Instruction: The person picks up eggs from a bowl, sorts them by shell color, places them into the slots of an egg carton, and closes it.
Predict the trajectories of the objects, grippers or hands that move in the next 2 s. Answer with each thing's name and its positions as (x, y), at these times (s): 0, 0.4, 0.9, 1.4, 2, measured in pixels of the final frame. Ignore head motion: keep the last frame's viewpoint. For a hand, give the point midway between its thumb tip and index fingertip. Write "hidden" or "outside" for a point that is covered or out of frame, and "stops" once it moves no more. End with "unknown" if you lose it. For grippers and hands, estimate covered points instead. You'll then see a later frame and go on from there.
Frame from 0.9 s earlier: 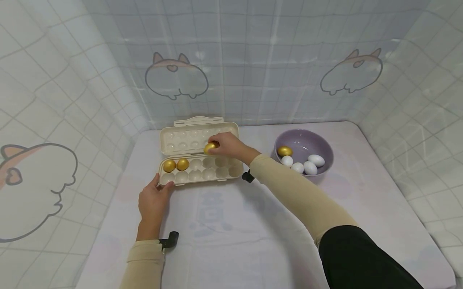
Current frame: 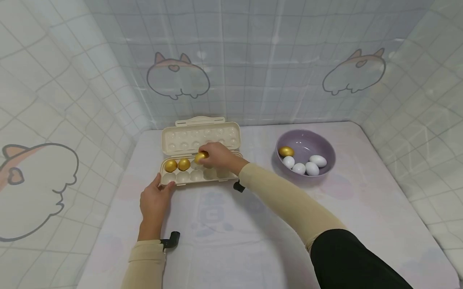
right hand: (192, 159) (190, 163) (187, 164) (188, 163) (206, 148)

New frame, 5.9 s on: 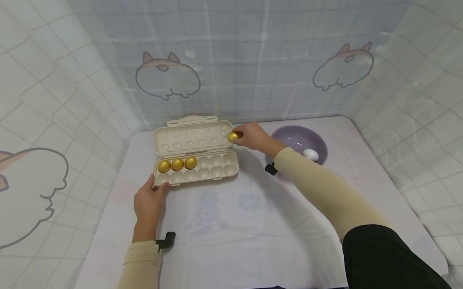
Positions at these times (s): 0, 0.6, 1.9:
gold egg: (234, 136) (220, 143) (205, 160)
right hand: (226, 139) (212, 144) (198, 164)

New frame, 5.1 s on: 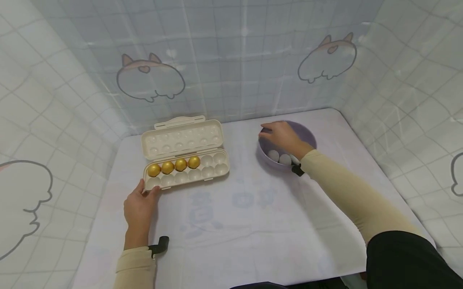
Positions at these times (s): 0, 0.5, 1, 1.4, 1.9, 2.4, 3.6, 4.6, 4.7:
white egg: (300, 148) (300, 148) (300, 148) (300, 148) (299, 148) (298, 148) (284, 135) (228, 133) (223, 135)
right hand: (254, 131) (272, 133) (284, 141) (289, 144) (290, 149) (290, 148) (275, 132) (218, 132) (213, 134)

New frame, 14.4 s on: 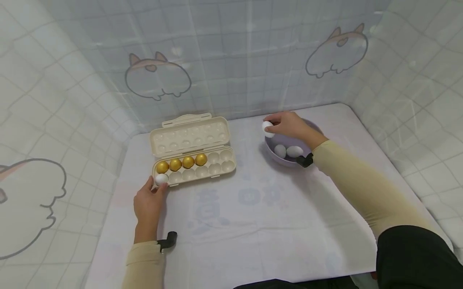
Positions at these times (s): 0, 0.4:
white egg: (268, 128) (246, 128)
right hand: (259, 124) (236, 126)

